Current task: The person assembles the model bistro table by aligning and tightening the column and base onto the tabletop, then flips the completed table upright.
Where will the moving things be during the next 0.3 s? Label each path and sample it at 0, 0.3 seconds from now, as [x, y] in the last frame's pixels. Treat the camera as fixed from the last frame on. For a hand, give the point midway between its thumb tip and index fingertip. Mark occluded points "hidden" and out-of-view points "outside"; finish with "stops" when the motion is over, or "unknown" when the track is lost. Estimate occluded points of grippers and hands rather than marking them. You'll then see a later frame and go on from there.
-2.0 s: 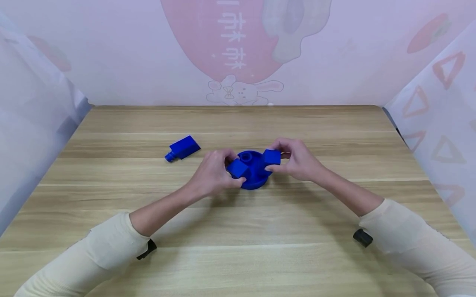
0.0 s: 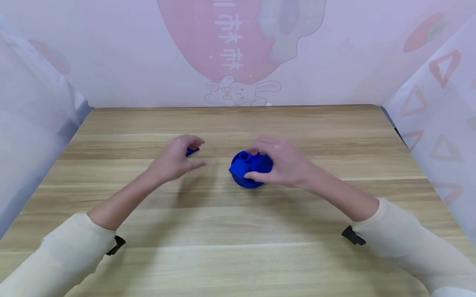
left hand: [197, 153] [183, 146]
right hand: [239, 163] [228, 171]

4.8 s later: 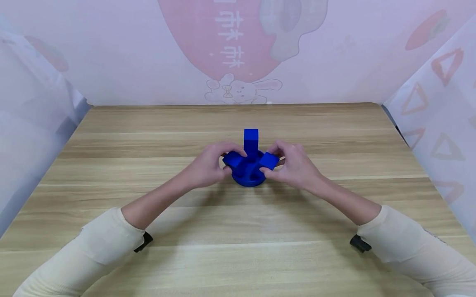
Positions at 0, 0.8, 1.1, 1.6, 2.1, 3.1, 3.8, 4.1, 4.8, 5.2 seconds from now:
blue table leg with threaded end: [234, 162] [233, 159] [232, 158] [237, 154] [239, 154] [244, 165] [234, 166] stops
left hand: [229, 162] [226, 159] [228, 157] [229, 154] [232, 152] [239, 164] [225, 164] stops

